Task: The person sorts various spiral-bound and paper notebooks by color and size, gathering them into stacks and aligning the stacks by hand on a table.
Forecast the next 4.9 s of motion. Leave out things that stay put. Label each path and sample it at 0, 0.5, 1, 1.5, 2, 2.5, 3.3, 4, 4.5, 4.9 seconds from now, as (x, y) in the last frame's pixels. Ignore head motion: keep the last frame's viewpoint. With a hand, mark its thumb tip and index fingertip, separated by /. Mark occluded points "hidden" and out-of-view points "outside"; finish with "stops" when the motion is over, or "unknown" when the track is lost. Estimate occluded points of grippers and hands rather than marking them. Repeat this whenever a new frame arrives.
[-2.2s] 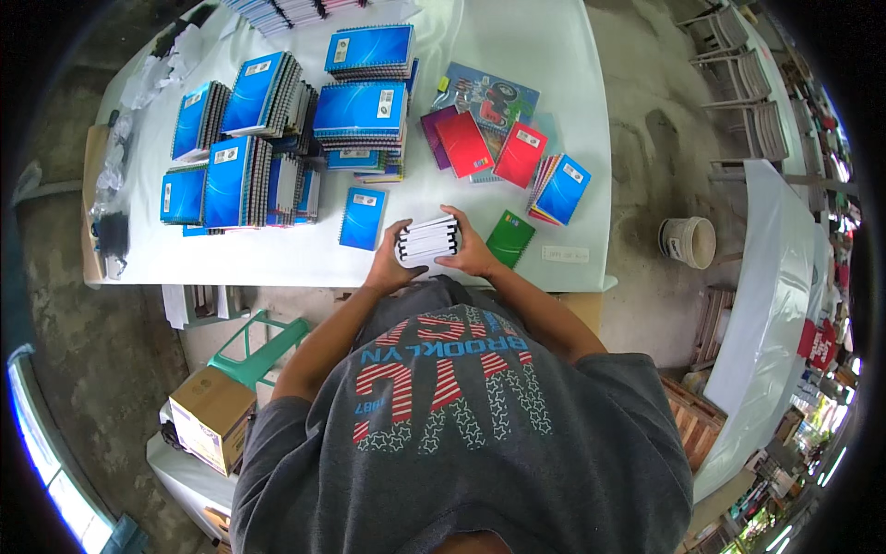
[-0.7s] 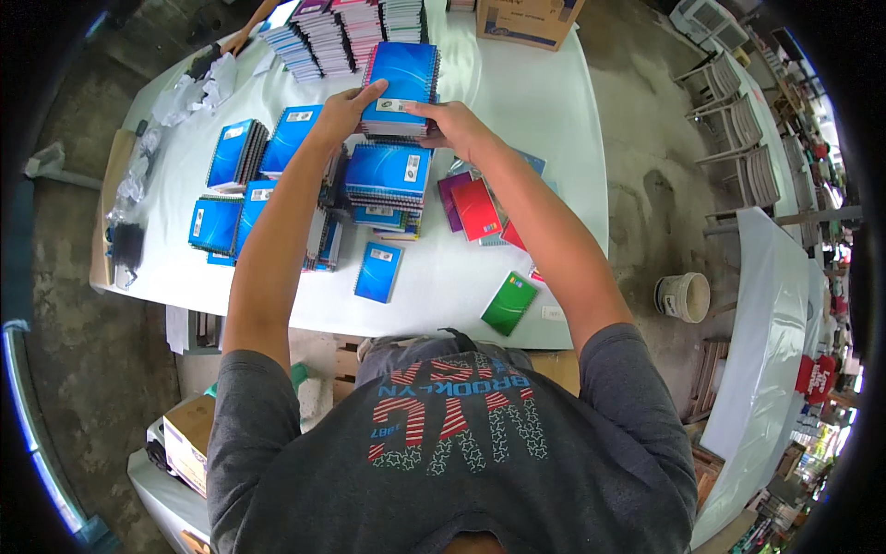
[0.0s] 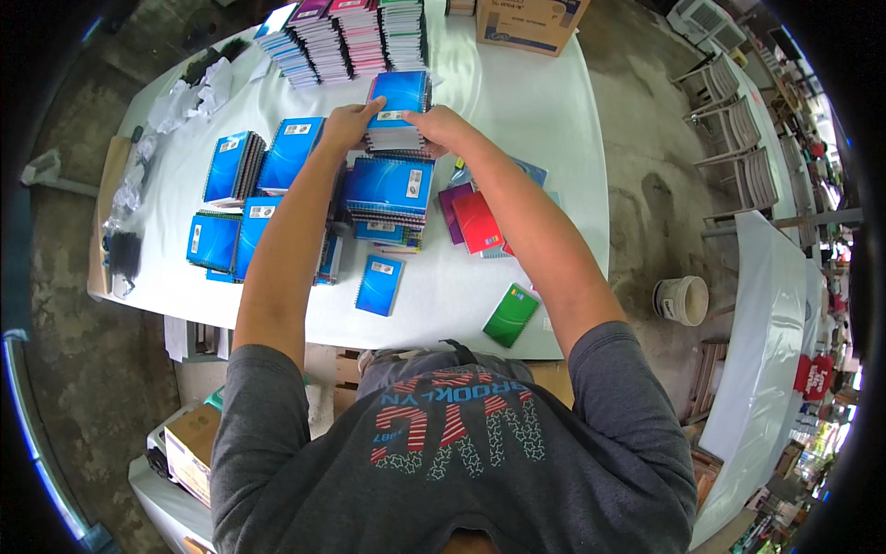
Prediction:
stack of small spiral notebooks with blue top cover: (397, 107) (402, 106) (391, 125) stops
small blue spiral notebook: (379, 285) (379, 285) (379, 285) (420, 291) (448, 296) (445, 293) (447, 292) (447, 292) (443, 292) (456, 297)
small green spiral notebook: (511, 314) (511, 314) (511, 314) (491, 311) (469, 306) (472, 299) (472, 299) (472, 299) (469, 285) (475, 298)
stack of small spiral notebooks with blue top cover: (572, 264) (572, 264) (572, 264) (572, 264) (572, 264) (557, 267) (515, 330) (455, 353) (414, 354) (419, 361)
left hand: (385, 98)/(371, 114) (383, 106)/(366, 92) (369, 243)/(357, 232) (417, 301)/(404, 294) (442, 303)/(427, 280) (442, 322)/(435, 304) (476, 337)/(472, 309) (433, 357)/(430, 336) (407, 363)/(394, 343) (419, 369)/(406, 349)
right hand: (398, 114)/(411, 132) (406, 114)/(434, 85) (508, 218)/(518, 197) (492, 317)/(509, 305) (568, 269)/(582, 268) (546, 265)/(551, 258) (477, 337)/(488, 311) (455, 356)/(450, 327) (441, 299)/(481, 281) (454, 304)/(460, 290)

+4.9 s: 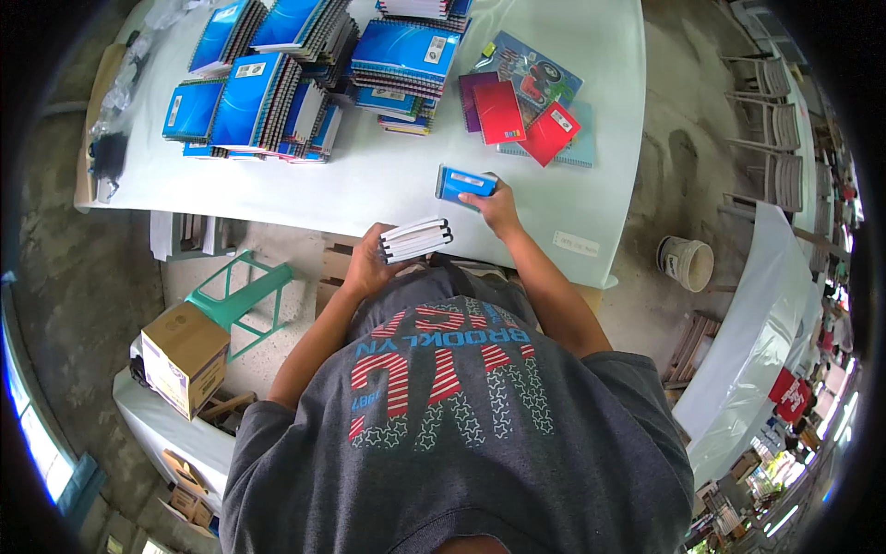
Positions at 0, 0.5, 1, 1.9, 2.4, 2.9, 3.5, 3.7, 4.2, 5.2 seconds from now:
small blue spiral notebook: (465, 186) (500, 177) (506, 189) (517, 182) stops
small green spiral notebook: (486, 193) (493, 213) (501, 223) (537, 202) stops
stack of small spiral notebooks with blue top cover: (415, 240) (454, 230) (452, 201) (435, 215) (439, 212) (437, 212) (439, 191) (445, 195) (449, 185) (436, 209)
small red spiral notebook: (498, 111) (498, 111) (498, 111) (490, 115) (459, 196) (446, 198) (469, 150) (453, 160) (441, 168) hidden
left hand: (411, 261)/(400, 237) (431, 239)/(432, 210) (434, 227)/(427, 202) (420, 231)/(424, 201) (423, 224)/(422, 187) (424, 231)/(421, 197) (430, 211)/(428, 185) (432, 218)/(427, 182) (439, 219)/(433, 183) (425, 233)/(423, 203)
right hand: (461, 195)/(469, 182) (494, 189)/(507, 178) (512, 205)/(534, 189) (504, 138)/(519, 115) (453, 207)/(446, 190) (473, 205)/(469, 184) (480, 176)/(477, 164) (469, 185)/(465, 172) (463, 197)/(452, 177) (491, 127)/(505, 122)

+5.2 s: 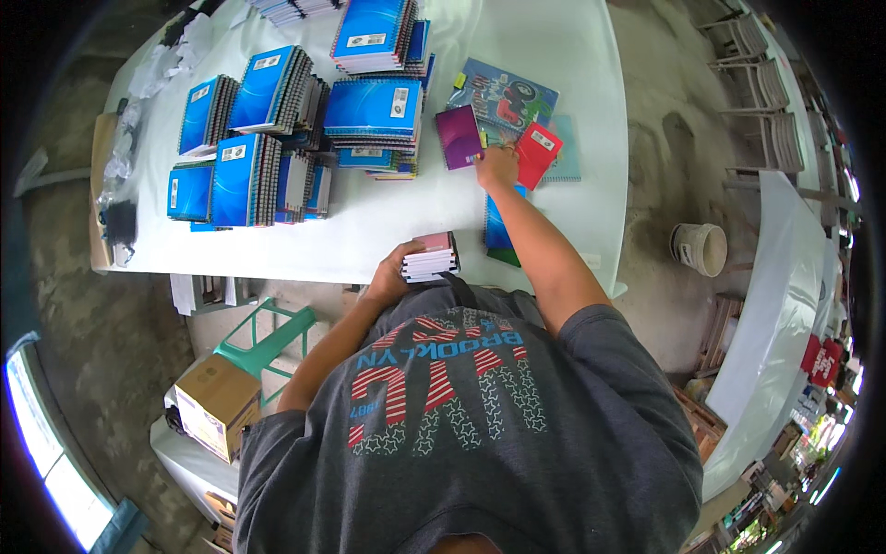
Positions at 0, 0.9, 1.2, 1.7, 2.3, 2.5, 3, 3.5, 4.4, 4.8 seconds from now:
small red spiral notebook: (534, 155) (534, 152) (539, 149) (418, 212) (416, 217) (406, 208) (404, 217) (407, 216) (430, 212) (412, 206)
small purple spiral notebook: (460, 137) (449, 172) stops
left hand: (428, 275)/(422, 246) (427, 275)/(423, 245) (426, 275)/(422, 245) (428, 270)/(403, 230) (429, 282)/(414, 246) (427, 278)/(414, 241) (432, 283)/(419, 238) (431, 285)/(419, 236) (420, 286)/(429, 253) (421, 287)/(422, 253)
right hand: (478, 157)/(491, 150) (526, 170)/(508, 149) (526, 153)/(520, 142) (438, 222)/(434, 208) (451, 230)/(445, 206) (443, 234)/(434, 217) (424, 223)/(427, 187) (430, 218)/(430, 206) (435, 222)/(431, 183) (428, 220)/(417, 203)

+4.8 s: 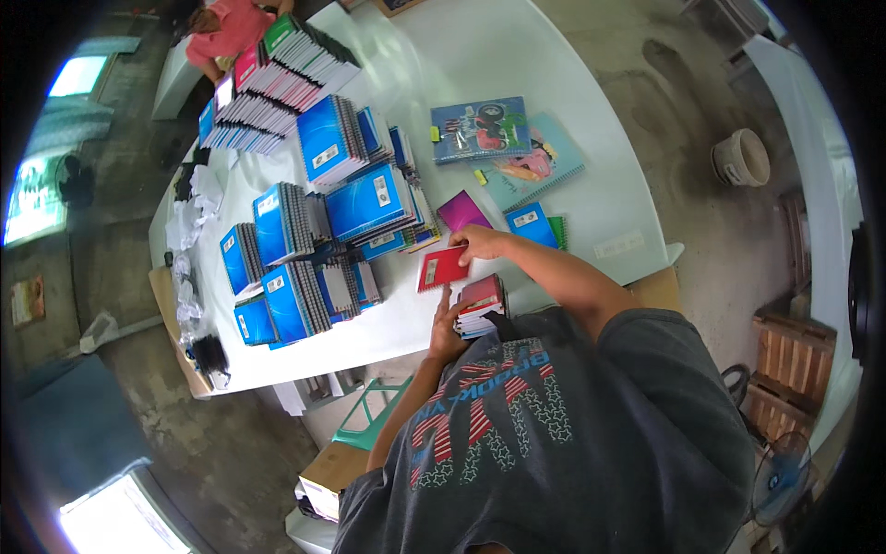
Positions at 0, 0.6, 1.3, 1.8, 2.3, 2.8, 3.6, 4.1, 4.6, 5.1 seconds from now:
stack of small spiral notebooks with blue top cover: (479, 307) (472, 301) (471, 296) (472, 289) (466, 298) (419, 325) (411, 346) stops
small red spiral notebook: (443, 267) (470, 285) hidden hidden hidden hidden hidden hidden hidden hidden
small purple spiral notebook: (464, 215) (464, 215) (464, 215) (464, 215) (464, 215) (464, 215) (492, 245) (498, 248) stops
left hand: (484, 332)/(473, 302) (483, 324)/(448, 285) (487, 315)/(456, 283) (483, 305)/(458, 288) (466, 306)/(441, 269) (401, 339)/(420, 313) (384, 366)/(420, 328) (392, 367)/(417, 326) (397, 366)/(421, 329) (397, 357)/(429, 320)
right hand: (467, 271)/(453, 259) (503, 295)/(469, 270) (488, 314)/(470, 271) (491, 306)/(476, 273) (468, 298)/(458, 277) (527, 250)/(538, 231) (510, 264)/(501, 251) (507, 278)/(495, 250) (552, 245)/(558, 219) (555, 252)/(577, 228)

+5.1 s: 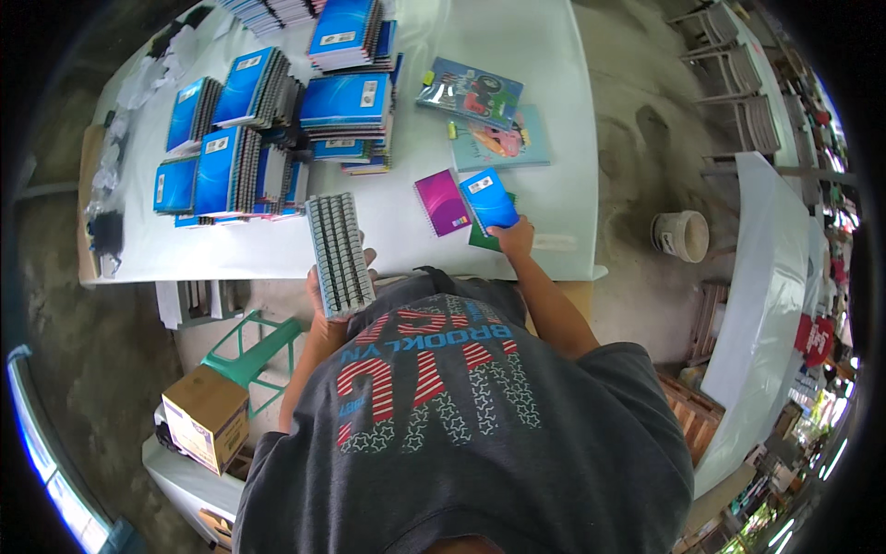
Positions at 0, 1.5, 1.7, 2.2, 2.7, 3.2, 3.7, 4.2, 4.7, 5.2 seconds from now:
stack of small spiral notebooks with blue top cover: (339, 255) (372, 239) (378, 231) (425, 275) (403, 231) (409, 236) (381, 212) (385, 216) (372, 214) (373, 223)
small purple spiral notebook: (443, 202) (431, 181) (430, 184) (446, 213) hidden hidden hidden hidden hidden hidden
left hand: (315, 261)/(360, 234) (370, 245)/(370, 220) (391, 264)/(370, 216) (413, 303)/(389, 242) (409, 259)/(369, 200) (417, 272)/(383, 225) (400, 233)/(381, 210) (368, 230)/(368, 210) (375, 230)/(365, 215) (366, 238)/(357, 223)
right hand: (489, 228)/(517, 216) (456, 192)/(445, 175) (446, 203)/(437, 178) (459, 219)/(438, 206) (408, 247)/(415, 194) (412, 263)/(421, 213) (429, 230)/(418, 202) (418, 214)/(418, 193) (431, 175)/(428, 170) (462, 156)/(481, 119)

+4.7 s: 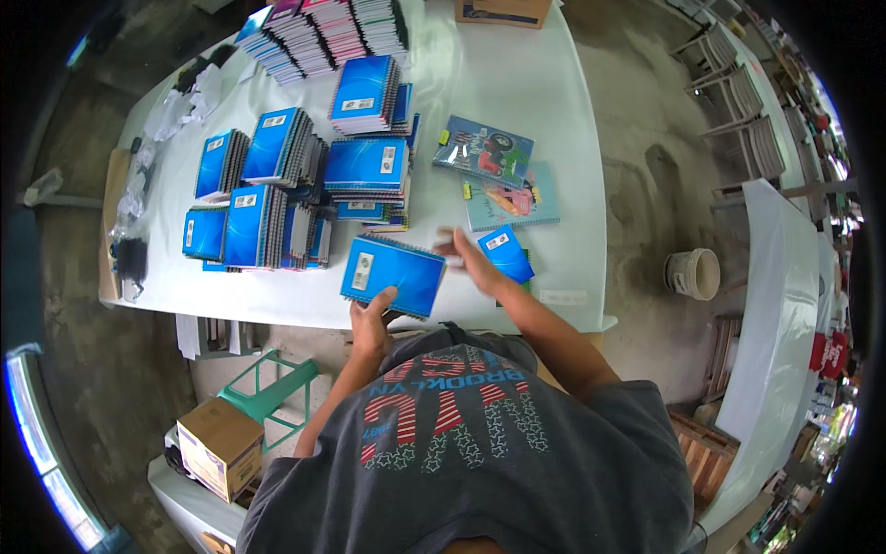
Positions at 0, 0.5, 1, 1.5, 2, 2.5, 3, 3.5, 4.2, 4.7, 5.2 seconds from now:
stack of small spiral notebooks with blue top cover: (392, 276) (392, 284) (424, 271) (470, 180) (459, 149) (493, 205) (482, 219) (484, 224) (454, 148) stops
large monster truck notebook: (483, 150) (492, 156) (538, 132) stops
large teal illustrated notebook: (511, 197) (518, 198) (554, 173) (552, 164) stops
left hand: (394, 291)/(385, 275) (386, 298)/(378, 282) (416, 279)/(413, 270) (468, 188)/(461, 186) (462, 150)/(456, 154) (488, 225)/(483, 184) (479, 238)/(467, 195) (474, 235)/(470, 199) (463, 147)/(463, 155) (462, 168)/(465, 189) (417, 252)/(428, 270)
right hand: (447, 239)/(444, 231) (477, 214)/(495, 176) (520, 183)/(538, 150) (496, 254)/(535, 234) (494, 273)/(532, 247) (493, 223)/(505, 179) (483, 235)/(495, 192) (488, 232)/(493, 202) (475, 151)/(473, 163) (471, 155)/(473, 165) (472, 157)/(478, 171)

